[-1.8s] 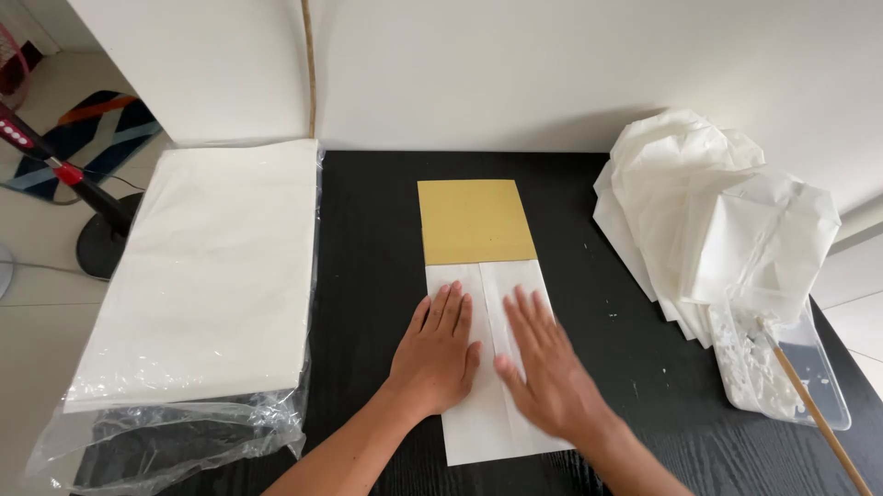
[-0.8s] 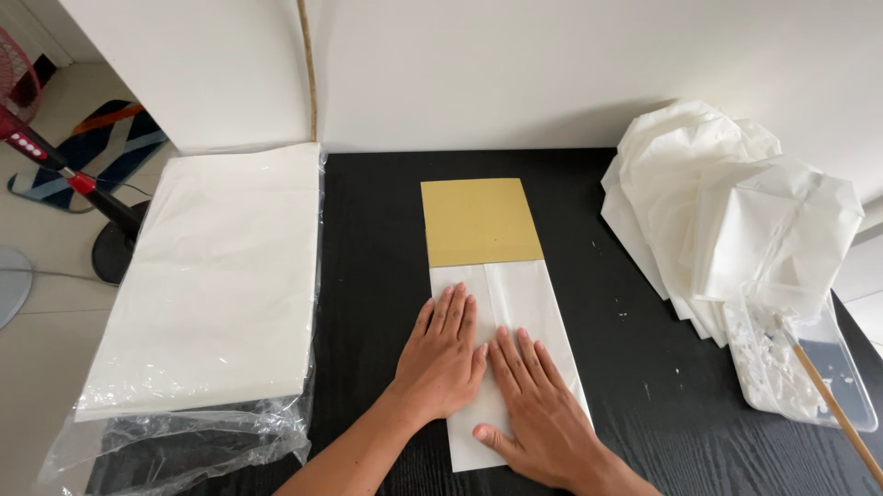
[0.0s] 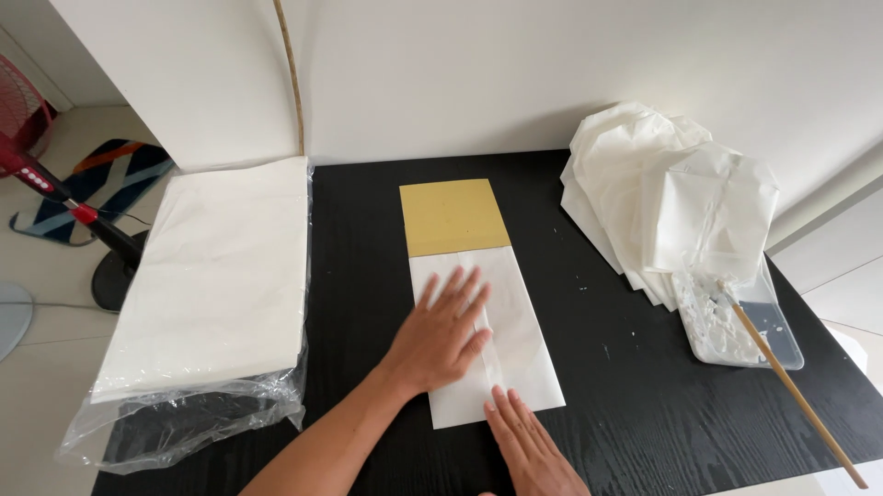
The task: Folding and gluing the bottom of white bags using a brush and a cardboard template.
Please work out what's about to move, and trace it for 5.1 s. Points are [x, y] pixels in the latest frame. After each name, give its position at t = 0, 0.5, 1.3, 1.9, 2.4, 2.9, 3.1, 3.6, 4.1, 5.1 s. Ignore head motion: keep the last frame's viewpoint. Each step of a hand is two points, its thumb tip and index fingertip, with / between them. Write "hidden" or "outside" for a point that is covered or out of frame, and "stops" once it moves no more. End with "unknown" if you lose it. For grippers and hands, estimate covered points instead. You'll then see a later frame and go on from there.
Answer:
white paper bag: [483, 333] [477, 349] [471, 353] [468, 352] [473, 350] [468, 352] [470, 350] [469, 352] [469, 353] [466, 346]
left hand: [489, 332]/[490, 286] [493, 342]/[499, 325] [497, 349]/[474, 293] [482, 335]/[472, 290] [483, 333]/[471, 291] [477, 332]/[470, 306] [472, 328]/[465, 333] [474, 399]/[465, 324] [465, 460]/[457, 359] [480, 424]/[468, 380]
right hand: outside/[487, 404] [482, 446]/[516, 388] [486, 450]/[521, 385] [490, 465]/[515, 392] outside/[541, 425] [515, 423]/[519, 367] [523, 414]/[518, 368] [535, 395]/[523, 366] [531, 449]/[525, 368] [519, 409]/[496, 367]

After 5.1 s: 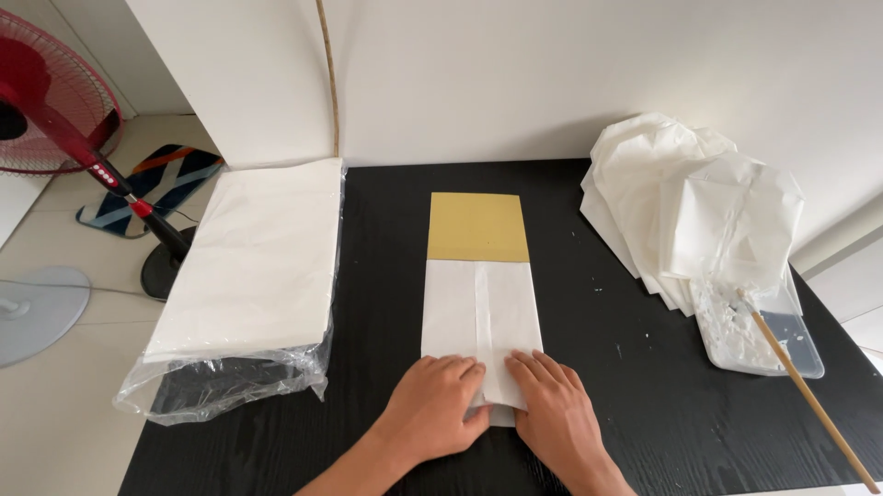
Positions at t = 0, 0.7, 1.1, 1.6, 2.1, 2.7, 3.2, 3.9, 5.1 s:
white paper bag: [481, 338] [477, 332] [470, 318] [466, 311] [465, 303] [468, 288] [471, 287] [469, 285] [467, 281]
yellow cardboard template: [477, 227] [473, 223] [465, 211] [465, 209] [471, 208] [475, 199] [474, 199] [464, 195] [467, 189]
left hand: [491, 410]/[481, 368] [469, 357]/[483, 334] [454, 335]/[463, 317] [451, 316]/[455, 314] [450, 297]/[450, 295] [456, 271]/[451, 281] [467, 266]/[456, 281] [450, 298]/[460, 278] [463, 286]/[465, 266]
right hand: [531, 402]/[510, 360] [511, 342]/[509, 343] [494, 324]/[496, 318] [489, 322]/[491, 316] [488, 311]/[493, 312] [489, 288]/[502, 307] [486, 278]/[498, 303] [480, 278]/[502, 285] [474, 268]/[504, 285]

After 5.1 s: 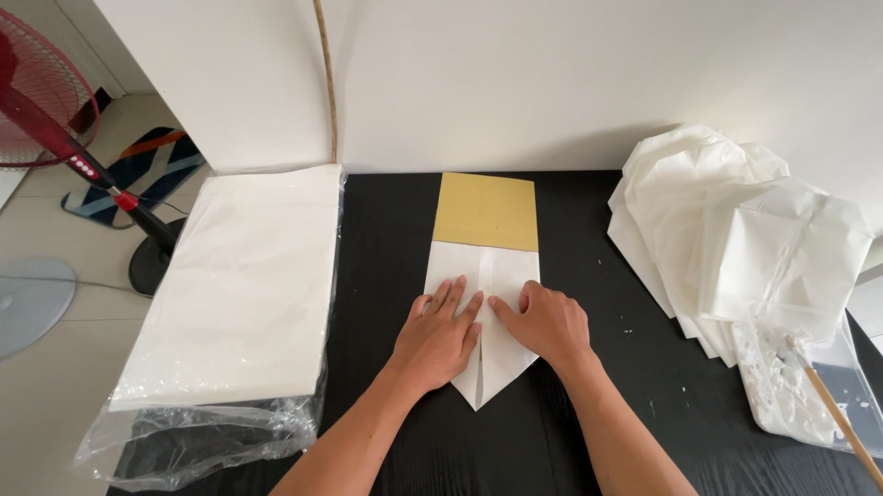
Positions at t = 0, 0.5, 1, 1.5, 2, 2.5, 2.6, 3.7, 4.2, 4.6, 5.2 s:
white paper bag: [483, 317] [484, 317] [483, 314] [477, 318] [478, 323] [476, 320] [477, 324] [498, 351] [499, 351] [504, 353] [506, 355]
yellow cardboard template: [486, 211] [489, 211] [484, 210] [465, 210] [462, 212] [463, 211] [465, 210] [492, 230] [492, 229] [496, 231] [512, 235]
left hand: [479, 325]/[480, 297] [478, 324]/[480, 293] [487, 326]/[486, 309] [505, 378]/[499, 326] [510, 395]/[498, 323] [508, 425]/[499, 327] [510, 423]/[499, 328] [497, 358]/[474, 310] [493, 355]/[488, 332] [484, 347]/[487, 352] [494, 366]/[488, 369]
right hand: [491, 302]/[524, 321] [491, 302]/[522, 322] [501, 295]/[519, 312] [496, 292]/[510, 310] [500, 294]/[515, 324] [500, 300]/[518, 329] [505, 298]/[520, 323] [524, 361]/[536, 348] [520, 358]/[522, 339] [520, 354]/[521, 350] [510, 375]/[513, 376]

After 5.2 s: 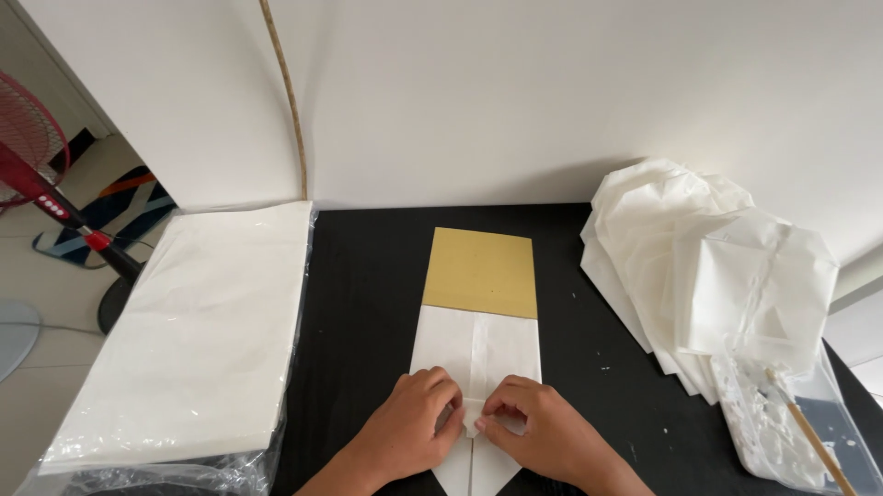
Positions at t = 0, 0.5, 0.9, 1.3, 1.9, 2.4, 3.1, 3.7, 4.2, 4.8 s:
white paper bag: [476, 400] [477, 395] [478, 395] [478, 401] [476, 408] [452, 388] [434, 376] [436, 373] [436, 377] [444, 377]
wooden-handled glue brush: [815, 441] [815, 441] [815, 441] [815, 441] [815, 441] [815, 441] outside outside outside outside
left hand: [463, 412]/[458, 415] [472, 428]/[473, 397] [473, 436]/[479, 388] [469, 441]/[476, 398] [461, 436]/[477, 399] [428, 410]/[444, 374] [407, 409]/[420, 381] [412, 406]/[421, 380] [409, 396]/[415, 377] [420, 398]/[423, 384]
right hand: [480, 422]/[484, 423] [466, 432]/[481, 404] [487, 433]/[478, 401] [471, 491]/[479, 426] outside/[562, 426] outside outside outside outside outside

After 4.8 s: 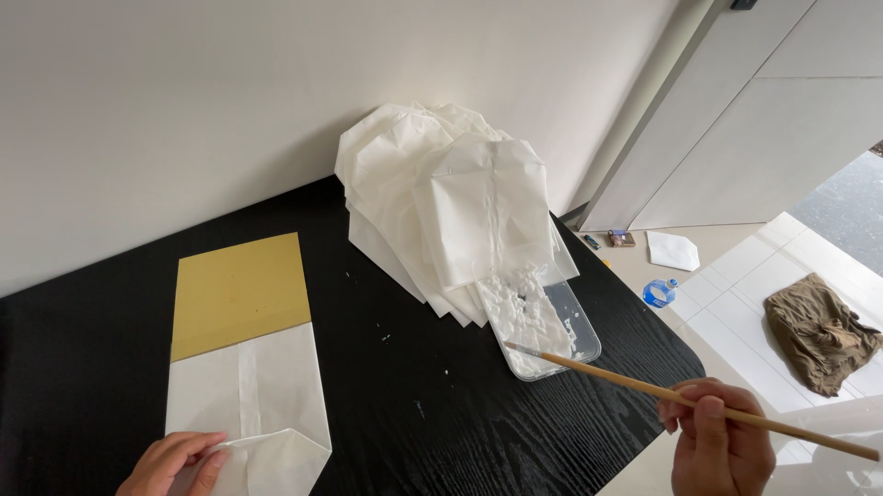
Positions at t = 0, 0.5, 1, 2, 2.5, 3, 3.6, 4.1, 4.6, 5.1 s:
white paper bag: [250, 417] [253, 424] [254, 421] [261, 440] [256, 438] [249, 438] stops
wooden-handled glue brush: [683, 398] [705, 381] [717, 386] [594, 371] [285, 429] [268, 450] [271, 442] [270, 439] [286, 436] [281, 444]
left hand: [222, 457]/[227, 437] [220, 457]/[224, 432] [222, 457]/[227, 434] [224, 454]/[233, 426] [204, 463]/[229, 421] [205, 479]/[228, 415] stops
right hand: [711, 396]/[687, 392] [768, 369]/[733, 380] [747, 368]/[723, 379] [717, 347]/[663, 365] [380, 366]/[394, 370] [341, 403]/[366, 399] [329, 409]/[347, 401] [327, 400]/[341, 402] [340, 402]/[357, 396] [337, 398]/[349, 405]

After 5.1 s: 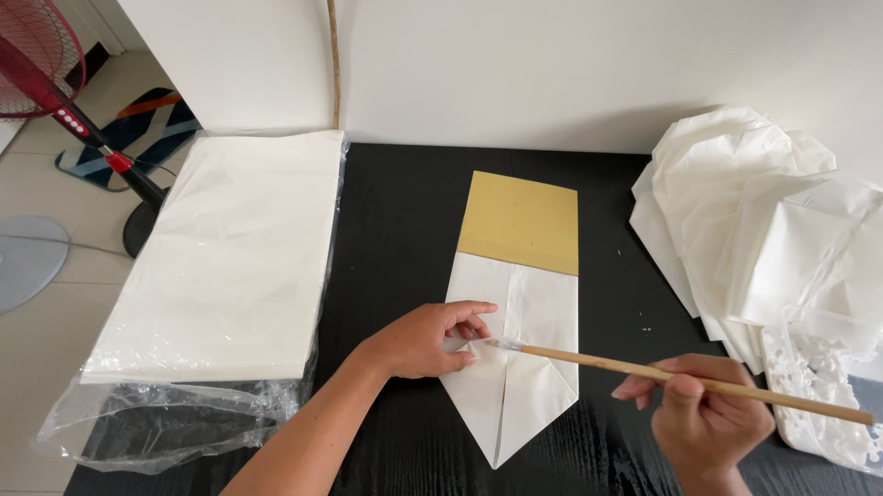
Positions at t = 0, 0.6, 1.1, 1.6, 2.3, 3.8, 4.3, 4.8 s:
wooden-handled glue brush: [673, 379] [699, 373] [706, 367] [704, 361] [719, 356] [711, 341] [716, 331] [728, 340]
right hand: [681, 364]/[664, 375] [703, 362]/[682, 371] [715, 358]/[693, 366] [711, 347]/[691, 356] [758, 344]/[724, 355] [720, 320]/[702, 339] [743, 320]/[710, 327] [775, 326]/[739, 340]

